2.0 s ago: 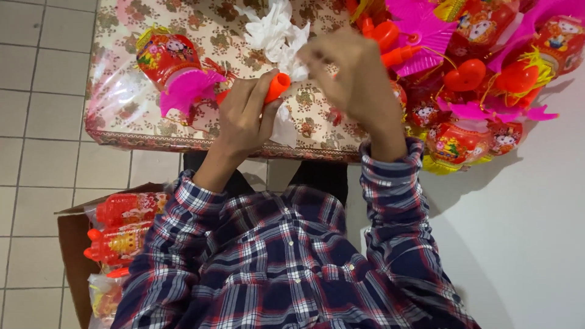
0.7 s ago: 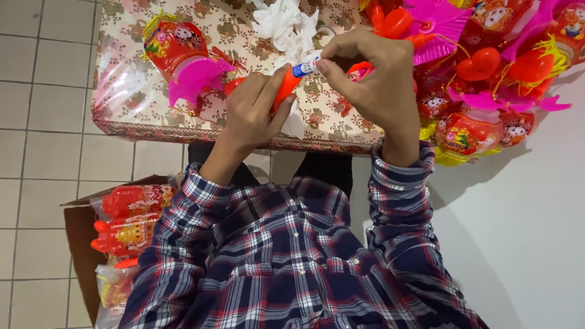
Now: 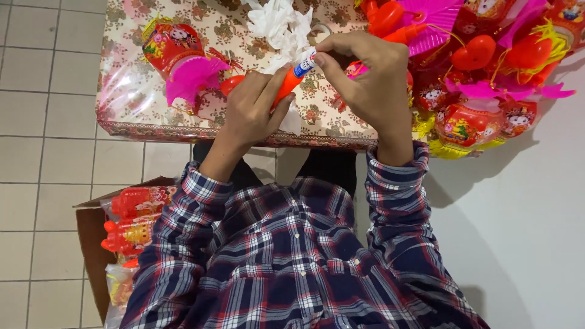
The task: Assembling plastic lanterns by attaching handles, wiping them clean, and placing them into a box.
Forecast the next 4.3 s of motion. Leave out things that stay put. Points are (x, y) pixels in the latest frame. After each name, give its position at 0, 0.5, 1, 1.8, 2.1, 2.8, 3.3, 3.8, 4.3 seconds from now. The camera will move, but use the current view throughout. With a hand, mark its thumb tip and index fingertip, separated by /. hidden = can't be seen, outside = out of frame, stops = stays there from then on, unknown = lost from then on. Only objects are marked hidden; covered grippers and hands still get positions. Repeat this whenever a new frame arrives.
orange plastic handle tube: (281, 90) (290, 81) (352, 58) (302, 89) (297, 93) (299, 100) (301, 102) stops
blue and white battery: (306, 63) (314, 60) (377, 22) hidden hidden hidden hidden hidden hidden
left hand: (292, 90)/(288, 68) (305, 88)/(291, 53) (253, 97)/(271, 65) (280, 90)/(274, 73) (282, 97)/(275, 82) (283, 100)/(278, 89) stops
right hand: (315, 53)/(318, 48) (302, 67)/(304, 40) (364, 39)/(384, 19) (287, 95)/(290, 73) (286, 98)/(289, 87) (295, 103)/(290, 92) (298, 105)/(291, 93) (302, 110)/(302, 93) (306, 108)/(302, 89)

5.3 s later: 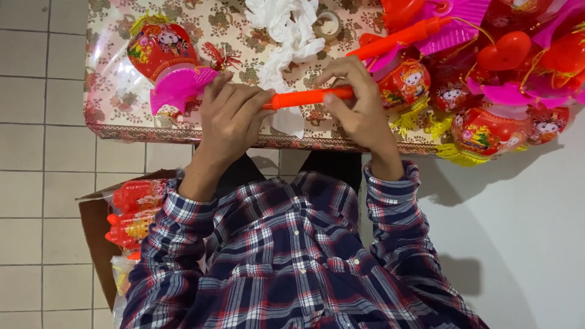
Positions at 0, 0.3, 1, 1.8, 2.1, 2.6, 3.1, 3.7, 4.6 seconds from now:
red lantern with pink roof: (166, 60) (166, 60) (166, 60) (166, 60) (166, 60) (166, 60) (166, 60) (194, 64) (235, 105)
orange plastic handle tube: (311, 97) (309, 94) (306, 94) (304, 104) (304, 103) (303, 108) (314, 105) (314, 97) (320, 94)
left hand: (276, 102)/(271, 93) (271, 100)/(268, 91) (273, 103)/(267, 85) (275, 108)/(273, 93) (275, 106)/(271, 92) (283, 114)/(275, 100) (142, 92)/(157, 28) (216, 91)/(188, 67) (215, 100)/(229, 91)
right hand: (325, 94)/(320, 82) (331, 80)/(329, 72) (339, 80)/(321, 101) (331, 94)/(321, 111) (311, 108)/(315, 93) (322, 99)/(315, 107) (338, 95)/(329, 116) (321, 107)/(308, 83) (329, 98)/(314, 120)

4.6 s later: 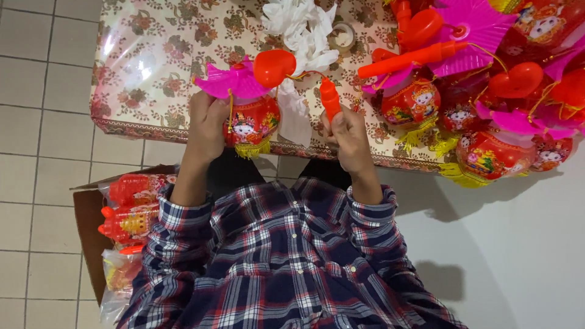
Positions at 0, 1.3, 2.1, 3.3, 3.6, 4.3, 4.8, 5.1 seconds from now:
red lantern with pink roof: (245, 110) (247, 110) (245, 110) (244, 113) (244, 113) (245, 114) (249, 105) (248, 97)
orange plastic handle tube: (332, 106) (327, 112) (327, 111) (317, 115) (321, 113) (313, 117) (325, 96) (313, 81)
left hand: (225, 102)/(239, 94) (229, 103)/(242, 106) (226, 103)/(242, 98) (224, 103)/(239, 101) (223, 102)/(240, 99) (226, 102)/(242, 104) (226, 97)/(233, 105) (228, 96)/(231, 105)
right hand: (341, 111)/(324, 131) (337, 111)/(328, 143) (335, 111)/(326, 140) (322, 117)/(323, 148) (327, 115)/(322, 144) (317, 116)/(323, 149) (333, 97)/(323, 125) (318, 88)/(316, 119)

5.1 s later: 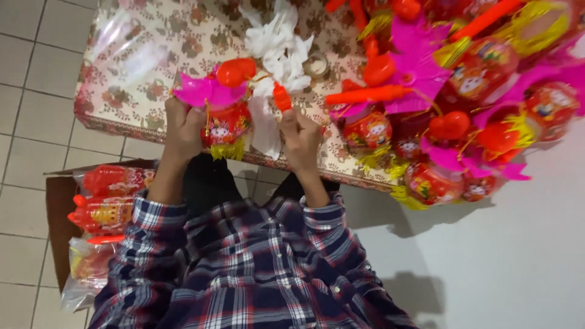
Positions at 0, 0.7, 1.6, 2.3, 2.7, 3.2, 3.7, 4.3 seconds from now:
red lantern with pink roof: (221, 113) (220, 112) (217, 109) (211, 103) (205, 90) (163, 56) (181, 57) (180, 47)
orange plastic handle tube: (284, 104) (284, 100) (279, 102) (275, 95) (283, 98) (288, 119) (297, 127) (288, 137)
left hand: (205, 109)/(208, 116) (203, 108)/(210, 115) (199, 91)/(205, 113) (194, 95)/(196, 115) (206, 79)/(208, 73) (197, 77)/(155, 24) (199, 83)/(179, 29) (276, 134)/(271, 117)
right hand: (287, 112)/(285, 138) (292, 108)/(283, 134) (287, 106)/(280, 137) (282, 99)/(278, 132) (287, 106)/(274, 122) (293, 119)/(290, 114) (303, 125)/(297, 129) (291, 132)/(292, 148)

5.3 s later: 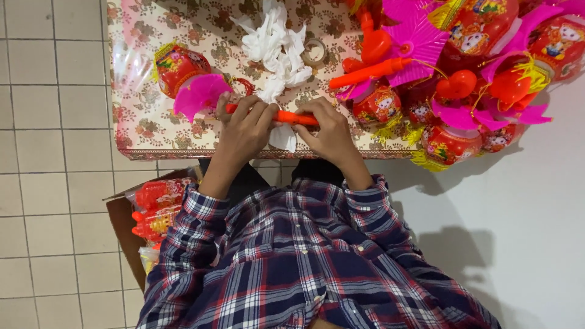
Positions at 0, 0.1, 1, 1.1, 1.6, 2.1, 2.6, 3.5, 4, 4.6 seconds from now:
orange plastic handle tube: (297, 119) (298, 119) (293, 122) (291, 122) (289, 119) (292, 120) (302, 119) (274, 111) stops
blue and white battery: hidden hidden hidden hidden hidden hidden hidden (312, 69) (313, 54) (307, 59)
left hand: (282, 121)/(273, 107) (281, 119)/(275, 106) (284, 123)/(273, 112) (282, 125)/(269, 114) (284, 124)/(274, 108) (284, 124)/(275, 111) (279, 111)/(268, 103) (277, 116)/(269, 103) (282, 124)/(264, 111) (268, 129)/(250, 99)
right hand: (294, 125)/(296, 112) (290, 130)/(296, 110) (285, 127)/(285, 115) (284, 126)/(284, 114) (284, 122)/(287, 113) (285, 122)/(288, 116) (291, 120)/(296, 109) (309, 73)/(314, 59) (323, 73)/(313, 61) (303, 89)/(285, 98)

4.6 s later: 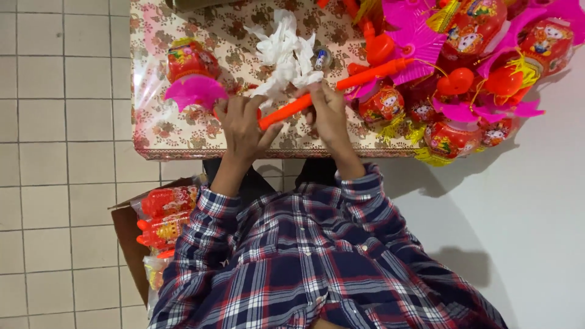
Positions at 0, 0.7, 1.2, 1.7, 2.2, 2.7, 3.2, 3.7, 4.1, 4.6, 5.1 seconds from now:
orange plastic handle tube: (287, 111) (288, 116) (265, 99) (266, 98) (309, 79) (297, 107) (297, 113) (307, 102) (304, 106) (308, 109) (308, 110)
left hand: (282, 124)/(265, 98) (280, 131)/(270, 121) (251, 120)/(252, 115) (251, 117)/(254, 111) (275, 115)/(266, 102) (285, 112)/(276, 93) (288, 119)/(286, 103) (283, 112)/(277, 103) (281, 114)/(275, 97) (285, 115)/(276, 102) (286, 115)/(279, 100)
right hand: (315, 86)/(297, 96) (315, 78)/(306, 84) (331, 59)/(334, 52) (316, 76)/(321, 54) (320, 80)/(299, 66) (293, 110)/(288, 100) (298, 114)/(292, 106) (322, 97)/(319, 88) (322, 91)/(332, 110) (332, 90)/(341, 114) (328, 99)/(335, 111)

